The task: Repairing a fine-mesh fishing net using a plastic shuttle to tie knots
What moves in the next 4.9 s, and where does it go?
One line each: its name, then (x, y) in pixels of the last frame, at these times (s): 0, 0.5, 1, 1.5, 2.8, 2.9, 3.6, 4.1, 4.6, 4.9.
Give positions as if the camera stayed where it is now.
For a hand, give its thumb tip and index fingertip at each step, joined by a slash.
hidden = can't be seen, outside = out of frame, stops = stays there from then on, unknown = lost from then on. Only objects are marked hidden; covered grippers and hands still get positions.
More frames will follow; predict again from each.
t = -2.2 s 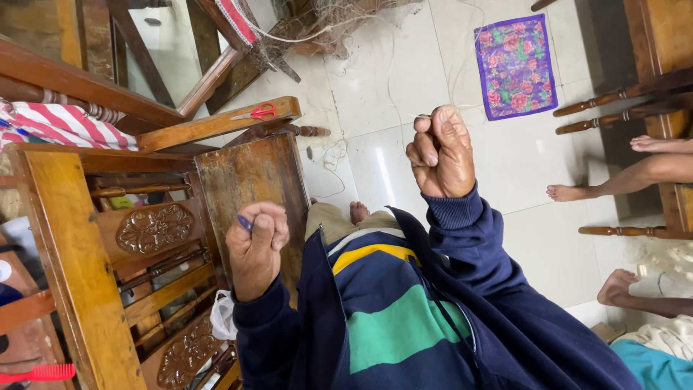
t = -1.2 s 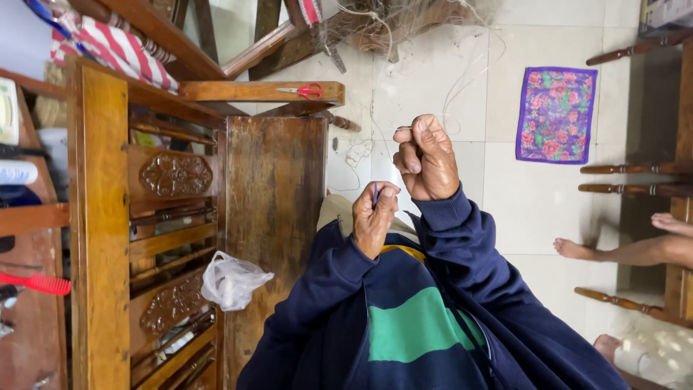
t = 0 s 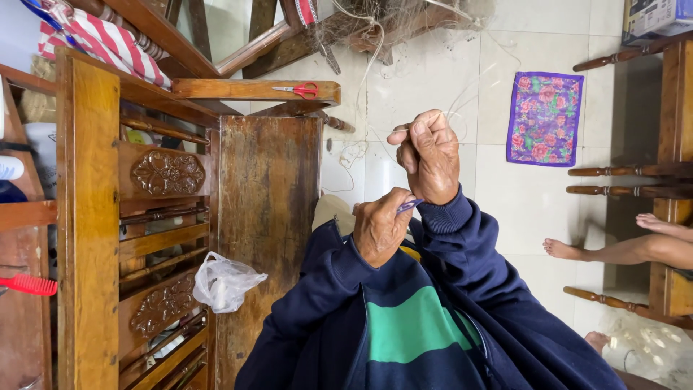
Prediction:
blue plastic netting shuttle: (407, 206) (405, 207) (396, 198) (394, 196) (339, 176) (343, 177) (378, 153) (389, 145) (402, 151) (408, 159)
fine-mesh fishing net: (409, 32) (408, 35) (409, 32) (406, 32) (416, 28) (417, 28) (414, 27) (419, 28) stops
left hand: (413, 199)/(410, 205) (409, 201)/(405, 207) (398, 190)/(400, 196) (396, 190)/(398, 191) (332, 185)/(336, 178) (336, 184)/(341, 176) (366, 163)/(369, 151) (377, 150)/(378, 144) (399, 162)/(392, 137) (410, 171)/(401, 138)
right hand: (418, 123)/(417, 129) (415, 136)/(414, 143) (409, 136)/(410, 140) (410, 140)/(413, 141) (410, 137)/(420, 138) (409, 137)/(421, 138) (406, 143)/(415, 145) (406, 145)/(416, 147) (406, 148)/(418, 150) (402, 153)/(416, 153)

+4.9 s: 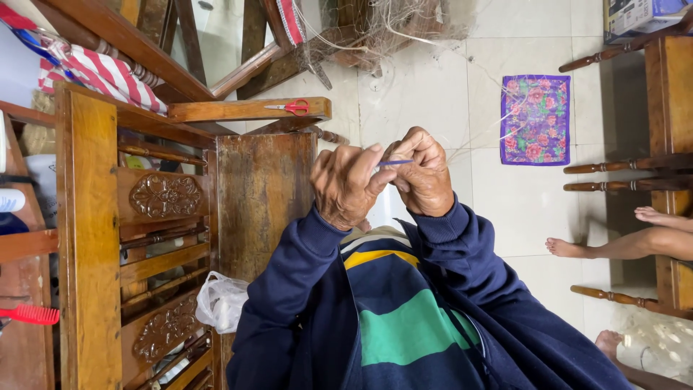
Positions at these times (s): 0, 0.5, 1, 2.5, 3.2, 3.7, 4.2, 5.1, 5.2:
blue plastic netting shuttle: (392, 164) (395, 162) (383, 185) (388, 117) (389, 118) (405, 118) (405, 121) (380, 136) (382, 147)
fine-mesh fishing net: (398, 37) (403, 33) (398, 31) (407, 31) (407, 31) (411, 31) (414, 31) (409, 32) (407, 30)
left hand: (396, 175)/(384, 144) (394, 166)/(390, 156) (391, 191)/(390, 192) (367, 138)/(373, 121) (367, 129)/(368, 127) (367, 119)/(377, 132) (370, 117)/(376, 136) (356, 150)/(367, 137) (361, 160)/(369, 145)
right hand: (388, 159)/(402, 158) (380, 161)/(395, 160) (375, 158)/(386, 159) (386, 155)/(395, 156) stops

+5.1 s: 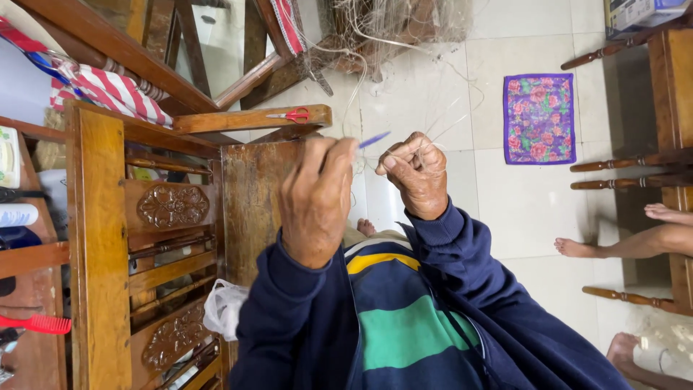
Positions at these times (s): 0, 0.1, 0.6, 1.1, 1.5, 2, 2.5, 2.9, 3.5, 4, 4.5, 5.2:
blue plastic netting shuttle: (370, 141) (373, 152) (373, 149) (371, 136) (367, 134) (362, 143) (358, 160) (396, 281) (411, 272) (422, 265) (438, 258) (435, 248)
fine-mesh fishing net: (398, 39) (397, 37) (391, 27) (386, 29) (380, 27) (381, 27) (384, 36) (391, 39) (373, 47) (383, 46) (398, 40) (410, 34)
left hand: (348, 155)/(358, 143) (353, 165)/(360, 150) (358, 167)/(361, 151) (358, 156)/(360, 142) (356, 153)/(360, 141) (349, 161)/(347, 147) (357, 164)/(352, 139) (399, 239)/(399, 248) (413, 264)/(426, 257) (422, 260)/(434, 252) (440, 255)/(449, 245) (448, 245)/(452, 236)
right hand: (386, 157)/(393, 158) (384, 158)/(391, 158) (377, 158)/(384, 162) (377, 153)/(384, 154) (375, 151)/(384, 153) (378, 158)/(388, 162) (377, 160)/(387, 164) (372, 162)/(381, 165) (378, 170)/(387, 171) (391, 166)/(398, 163) (397, 162)/(403, 159) (403, 154)/(413, 152)

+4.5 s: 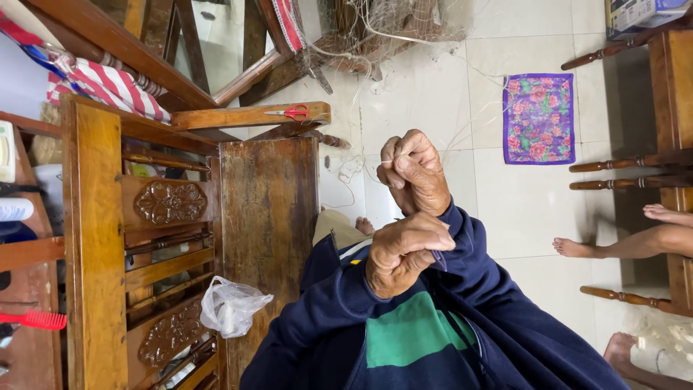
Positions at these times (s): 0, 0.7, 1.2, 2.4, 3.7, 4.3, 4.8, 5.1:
blue plastic netting shuttle: (437, 258) (435, 248) (422, 230) (415, 221) hidden (385, 170) (377, 234) (366, 195)
left hand: (439, 255)/(449, 245) (448, 244)/(452, 236) (430, 232)/(438, 228) (418, 222)/(428, 217) (417, 222)/(427, 218) (377, 184)/(382, 162) (379, 237)/(387, 229) (358, 201)/(365, 190)
right hand: (396, 160)/(403, 157) (403, 153)/(413, 150) (408, 146)/(420, 141) (412, 158)/(423, 148) (411, 166)/(420, 150) (408, 164)/(420, 150) (407, 164)/(419, 149) (402, 164)/(415, 149)

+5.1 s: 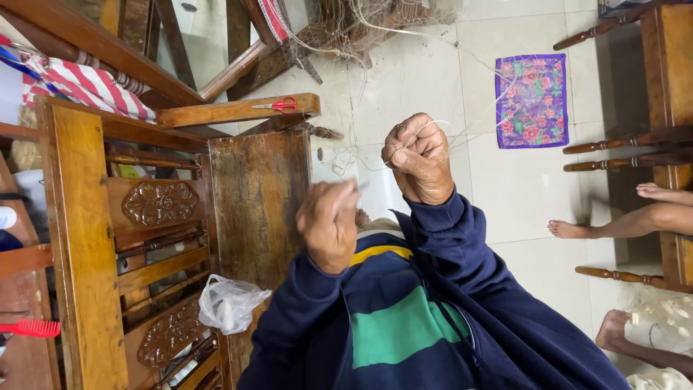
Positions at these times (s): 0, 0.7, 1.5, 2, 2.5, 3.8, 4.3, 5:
blue plastic netting shuttle: (355, 188) (370, 160) (380, 164) (394, 176) (408, 182) hidden (380, 211) (379, 238)
left hand: (347, 195)/(354, 184) (360, 164)/(359, 157) (370, 170)/(368, 154) (377, 165)/(369, 163) (400, 174)/(387, 169) (371, 242)/(382, 238) (374, 216)/(376, 215) (378, 240)/(378, 237)
right hand: (391, 155)/(404, 139) (388, 162)/(401, 144) (391, 168)/(401, 150) (396, 184)/(400, 168) (393, 184)/(402, 166) (388, 169)/(405, 155) (384, 170)/(402, 156) (381, 181)/(396, 166)

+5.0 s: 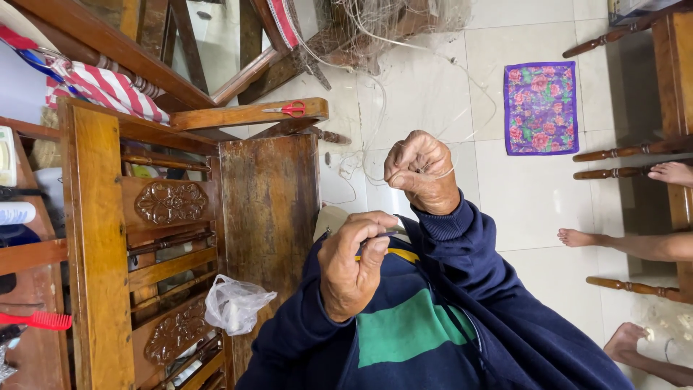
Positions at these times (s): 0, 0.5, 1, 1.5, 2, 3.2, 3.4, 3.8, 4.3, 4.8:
blue plastic netting shuttle: (383, 235) (397, 235) (399, 218) (422, 216) (414, 216) (407, 227) (406, 229) (406, 229) (379, 205) (353, 182)
left hand: (382, 236)/(383, 234) (398, 236)/(398, 233) (402, 219)/(399, 215) (423, 217)/(419, 211) (414, 218)/(412, 213) (430, 222)/(427, 216) (431, 223)/(429, 217) (433, 224)/(430, 218) (430, 229)/(425, 225) (347, 191)/(357, 191)
right hand: (387, 181)/(403, 167) (391, 190)/(401, 170) (395, 183)/(397, 157) (391, 182)/(393, 163) (395, 176)/(400, 163) (384, 191)/(393, 186) (384, 188)/(388, 175) (384, 192)/(389, 184) (383, 185)/(393, 180) (432, 152)/(422, 153)

